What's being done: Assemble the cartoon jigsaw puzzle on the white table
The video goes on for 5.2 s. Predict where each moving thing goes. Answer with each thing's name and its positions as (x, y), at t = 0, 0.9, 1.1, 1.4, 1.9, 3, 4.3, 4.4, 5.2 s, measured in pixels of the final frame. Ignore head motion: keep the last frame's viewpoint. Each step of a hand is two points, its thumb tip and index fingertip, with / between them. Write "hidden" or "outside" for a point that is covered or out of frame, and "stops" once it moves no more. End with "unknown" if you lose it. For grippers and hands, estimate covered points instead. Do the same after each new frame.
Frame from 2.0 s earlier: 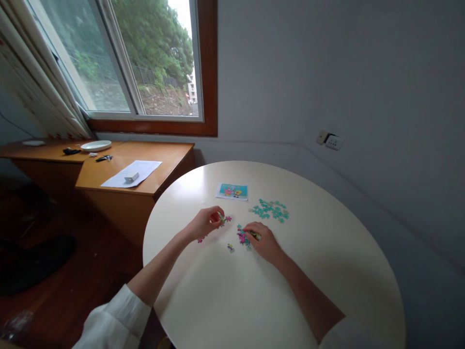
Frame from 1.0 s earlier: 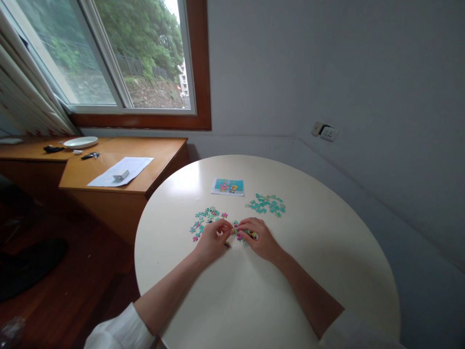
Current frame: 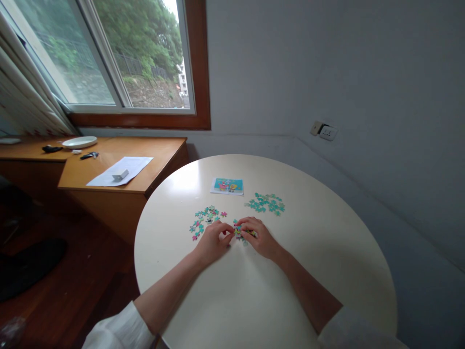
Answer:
left hand: (231, 234)/(234, 235) (232, 236)/(235, 239) (232, 236)/(235, 239) (233, 237)/(236, 242) (234, 242)/(235, 248) (233, 243)/(234, 248) (232, 242)/(235, 245) stops
right hand: (242, 231)/(240, 237) (239, 230)/(239, 236) (240, 229)/(239, 237) (244, 224)/(241, 234) (243, 225)/(241, 233) (242, 226)/(240, 234) (248, 237)/(233, 227) stops

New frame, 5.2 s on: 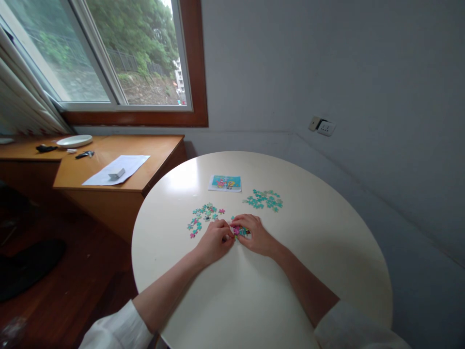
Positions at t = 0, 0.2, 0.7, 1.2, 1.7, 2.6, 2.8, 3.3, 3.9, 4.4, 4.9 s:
green multicolored puzzle piece: hidden hidden hidden (225, 240) (226, 241) (229, 235) (229, 235) (229, 236) (232, 234) (234, 240) (235, 239)
left hand: (230, 238)/(234, 241) (231, 238)/(235, 241) (232, 233)/(233, 236) (223, 223)/(223, 228) (230, 247)/(221, 237) (226, 239)/(227, 234) (226, 239)/(231, 233) (225, 240)/(228, 236) (226, 237)/(229, 237) (230, 239)/(233, 242) (230, 240)/(233, 242)

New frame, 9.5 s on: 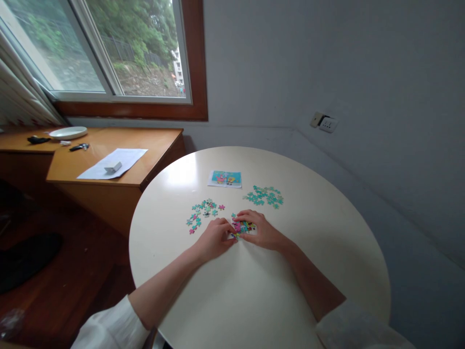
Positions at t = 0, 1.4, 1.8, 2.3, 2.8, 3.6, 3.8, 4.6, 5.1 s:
left hand: (235, 240)/(237, 236) (239, 243)/(245, 221) (248, 252)/(248, 228) (228, 228)/(232, 224) (188, 180)/(188, 182) (219, 202)/(219, 197) (223, 211)/(225, 204) (220, 208)/(223, 210) (221, 206)/(223, 208)
right hand: (242, 235)/(234, 222) (247, 221)/(239, 216) (248, 219)/(240, 213) (249, 216)/(242, 212) (248, 207)/(243, 204) (252, 197)/(249, 199) stops

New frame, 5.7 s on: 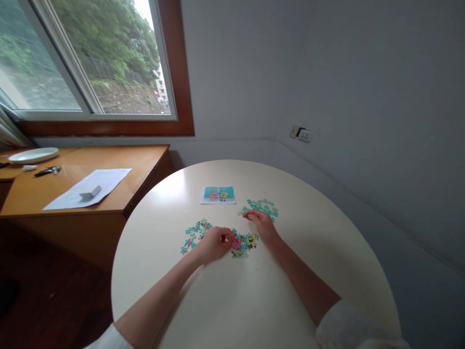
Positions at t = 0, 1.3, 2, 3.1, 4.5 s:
left hand: (230, 243)/(234, 246) (228, 245)/(233, 247) (229, 244)/(231, 250) (187, 208)/(186, 212) (191, 211)/(181, 214)

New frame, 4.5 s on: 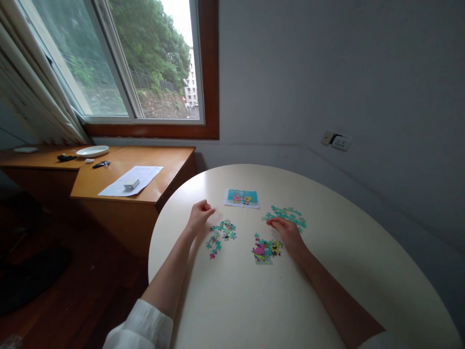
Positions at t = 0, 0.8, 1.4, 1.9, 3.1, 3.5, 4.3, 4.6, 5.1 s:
pink and teal puzzle piece: (212, 256) (212, 256) (212, 256) (214, 252) (271, 188) (287, 185) (295, 176) (296, 179) (302, 180)
left hand: (216, 209)/(207, 212) (199, 200)/(195, 210) stops
right hand: (272, 221)/(268, 223) (240, 239)/(235, 240) (213, 257)/(214, 251) (212, 258)/(214, 250) (274, 188)/(268, 186) (288, 181)/(286, 179) (301, 171)/(299, 174) (300, 171)/(299, 174) (300, 173)/(295, 172)

